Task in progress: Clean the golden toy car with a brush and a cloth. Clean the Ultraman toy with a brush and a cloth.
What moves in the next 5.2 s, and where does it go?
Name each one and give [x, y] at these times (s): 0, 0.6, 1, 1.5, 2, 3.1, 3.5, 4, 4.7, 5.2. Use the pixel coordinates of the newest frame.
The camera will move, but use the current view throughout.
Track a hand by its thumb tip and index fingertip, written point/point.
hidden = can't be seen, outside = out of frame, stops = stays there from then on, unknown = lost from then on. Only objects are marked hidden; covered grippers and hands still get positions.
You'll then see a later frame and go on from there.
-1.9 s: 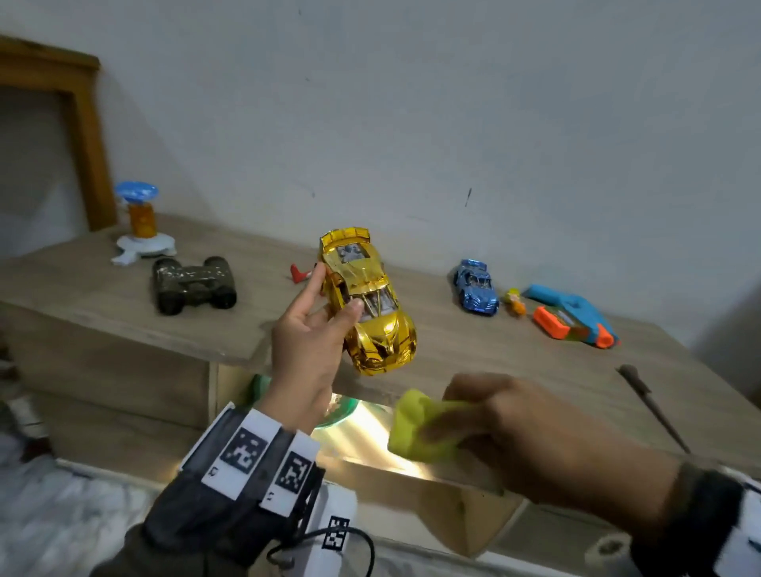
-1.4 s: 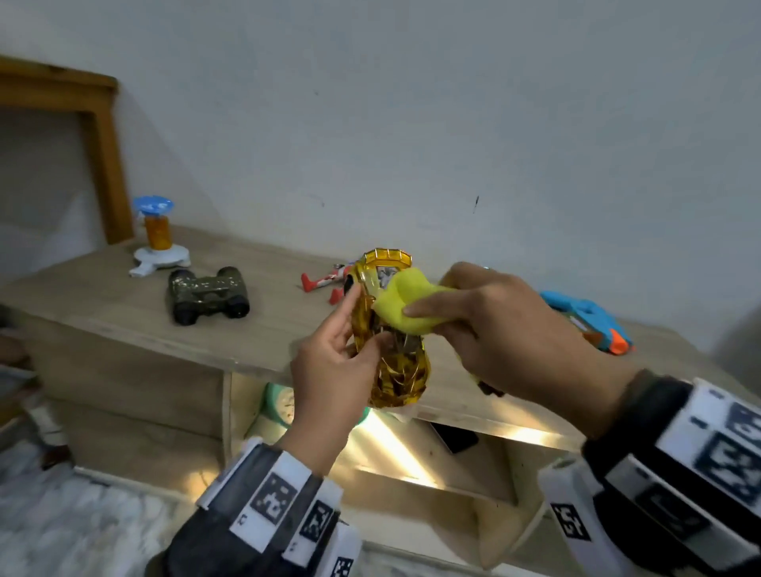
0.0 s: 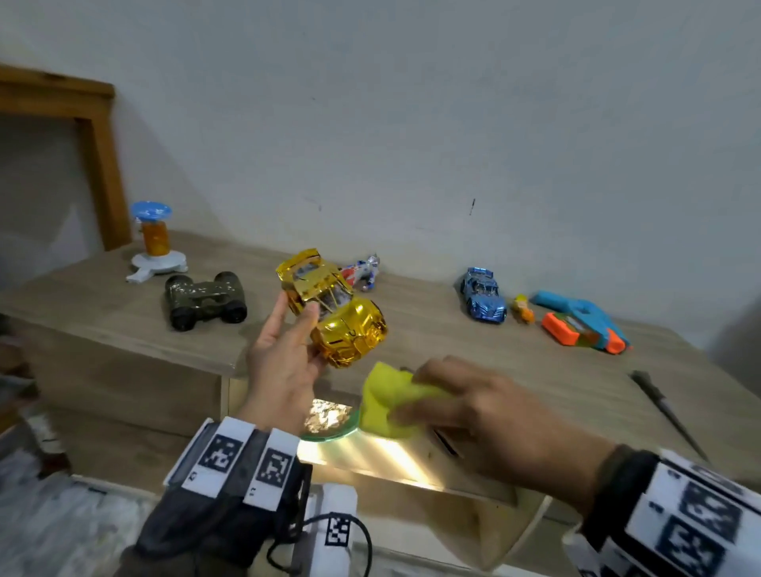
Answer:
golden toy car: [332, 308] [495, 338] [623, 385] [629, 394] [598, 383] [435, 269] [436, 282] [429, 282] stops
yellow cloth with black trim: [395, 402] [635, 390] [728, 407] [680, 401] [715, 418] stops
makeup brush: [666, 412] [666, 412] [666, 412] [666, 412] [638, 403] [518, 250] [514, 263] [504, 260] [447, 250] [455, 256]
left hand: [320, 305]/[296, 284] [473, 338]/[452, 306] [594, 380]/[570, 344] [598, 387]/[581, 352] [571, 383]/[549, 344] [424, 270]/[422, 254] [429, 283]/[425, 267] [423, 273]/[414, 259] [329, 283]/[326, 272] [345, 290]/[343, 270]
right hand: [425, 407]/[393, 414] [632, 406]/[601, 386] [724, 405]/[710, 380] [673, 402]/[662, 382] [653, 404]/[638, 396] [532, 245]/[524, 245] [526, 256]/[518, 257] [517, 255]/[509, 256] [468, 246]/[458, 243] [472, 251]/[462, 249]

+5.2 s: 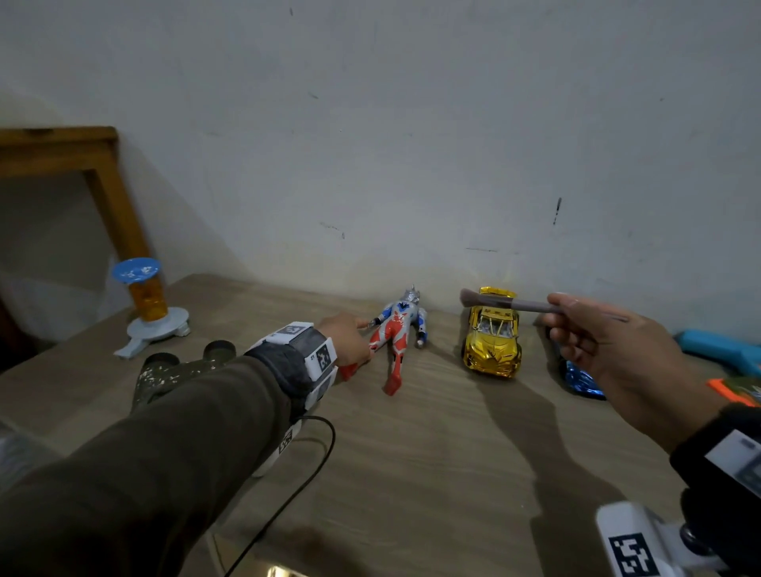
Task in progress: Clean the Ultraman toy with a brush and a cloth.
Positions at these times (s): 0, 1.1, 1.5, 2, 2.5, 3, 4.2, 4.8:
makeup brush: [533, 307] hidden outside outside outside hidden hidden hidden
Ultraman action figure: [396, 330] [624, 567] [628, 551] [626, 540] [605, 515] [583, 500] [628, 543] [618, 531]
left hand: [372, 350]/[372, 317] outside/[537, 547] outside/[559, 529] outside/[556, 521] outside/[542, 507] outside/[531, 504] outside/[555, 552] outside/[557, 551]

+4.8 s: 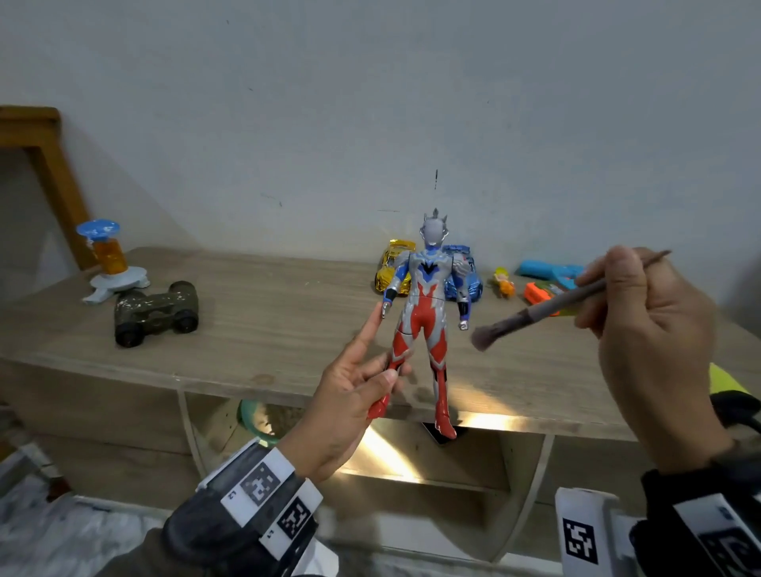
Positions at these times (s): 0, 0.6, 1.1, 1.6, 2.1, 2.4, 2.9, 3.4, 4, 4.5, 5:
yellow cloth with black trim: [730, 388] [730, 388] [730, 388] [730, 388] [680, 341] [666, 286] [357, 245] [38, 321] [116, 229] [67, 331] [118, 311]
makeup brush: [564, 301] [476, 333] [618, 347] [599, 365] stops
Ultraman action figure: [424, 310] [432, 317] [443, 294] [495, 308] [502, 312] [481, 305] [392, 274] [324, 269] [335, 263] [312, 258] [334, 264]
left hand: [397, 381]/[391, 313] [403, 377]/[400, 310] [427, 358]/[414, 291] [477, 367]/[465, 303] [484, 371]/[467, 303] [463, 368]/[449, 301] [392, 351]/[368, 282] [322, 335]/[299, 271] [328, 329]/[303, 268] [309, 323]/[286, 262] [330, 331]/[308, 268]
right hand: [629, 245]/[578, 276] [525, 285]/[488, 308] [632, 359]/[624, 341] [656, 376]/[657, 366] [652, 363]/[658, 342] [625, 300]/[629, 276] [406, 263]/[414, 225] [370, 362]/[342, 334] [351, 259]/[331, 229] [370, 358]/[339, 350] [336, 339]/[306, 322]

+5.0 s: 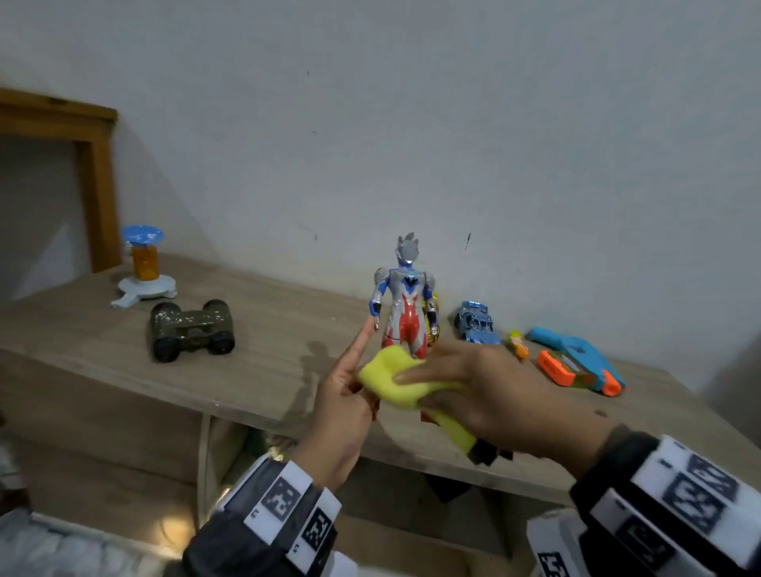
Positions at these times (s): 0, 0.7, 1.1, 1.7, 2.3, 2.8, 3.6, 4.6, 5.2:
yellow cloth with black trim: [416, 390] [504, 332] [466, 363] [468, 355] [529, 360] [507, 377] [464, 415] [625, 429] [703, 459]
Ultraman action figure: [407, 318] [445, 345] [424, 404] [402, 411] [410, 409] [405, 419] [413, 428] [477, 378] [520, 396]
left hand: [393, 380]/[382, 317] [414, 401]/[410, 337] [407, 342]/[388, 302] [376, 339]/[386, 322] [375, 335]/[377, 311] [378, 335]/[374, 314] [400, 348]/[385, 330] [493, 402]/[458, 329] [545, 426]/[512, 357]
right hand: [418, 394]/[390, 373] [482, 325]/[478, 301] [443, 368]/[450, 324] [441, 352]/[443, 299] [475, 351]/[461, 316] [462, 362]/[449, 321] [424, 402]/[426, 338] [552, 428]/[548, 376] [673, 455]/[672, 424]

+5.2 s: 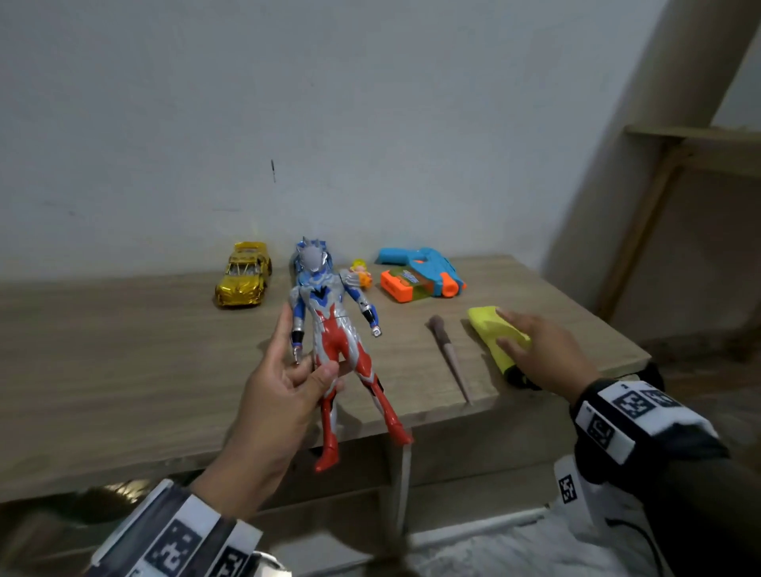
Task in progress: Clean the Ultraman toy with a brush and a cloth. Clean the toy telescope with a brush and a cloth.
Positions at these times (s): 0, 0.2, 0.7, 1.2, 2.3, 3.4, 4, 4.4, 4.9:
yellow cloth with black trim: [499, 340] [490, 333] [498, 358] stops
makeup brush: [449, 357] [449, 357] [449, 356] [390, 330] [238, 211] [104, 228] outside outside [9, 284]
Ultraman action figure: [334, 334] [340, 333] [329, 339] [228, 338] [162, 277] [161, 294] stops
left hand: [338, 366]/[294, 298] [347, 371]/[300, 299] [337, 374]/[286, 304] [231, 376]/[172, 305] [154, 287]/[135, 266] outside outside outside outside
right hand: [497, 338]/[496, 308] [493, 336]/[487, 316] [451, 368]/[445, 344] [407, 304]/[400, 311] [265, 196]/[251, 200] [146, 208]/[119, 214] outside [2, 274]/outside [56, 256]/[26, 266]

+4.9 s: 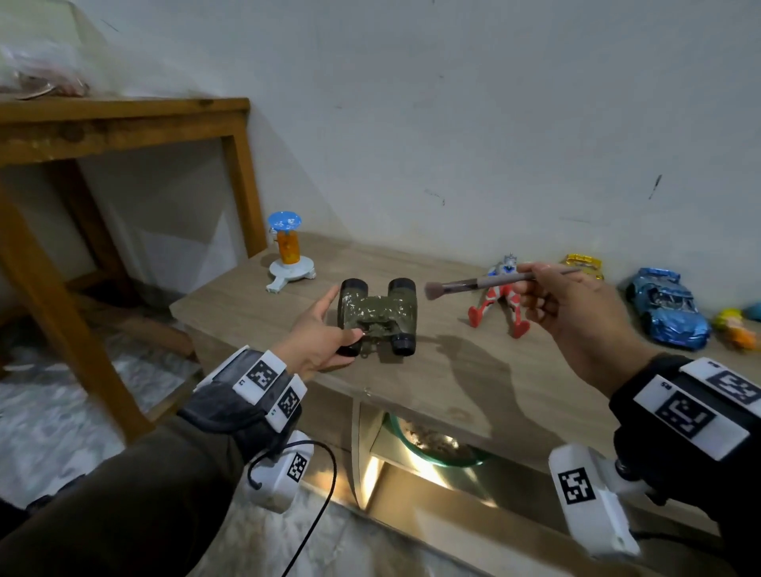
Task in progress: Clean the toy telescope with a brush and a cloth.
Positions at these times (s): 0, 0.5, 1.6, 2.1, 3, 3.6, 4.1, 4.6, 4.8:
makeup brush: [499, 280] outside outside outside outside outside outside outside outside
dark green toy binoculars: [378, 315] [637, 385] outside outside outside outside outside outside outside
left hand: [362, 338]/[343, 282] [614, 442]/[559, 337] [738, 522]/[715, 397] [722, 501]/[699, 393] [747, 533]/[710, 410] [739, 535]/[709, 412] [736, 527]/[721, 413] [737, 531]/[721, 420] [728, 520]/[715, 415]
right hand: [535, 264]/[516, 269] outside outside outside outside outside outside outside outside

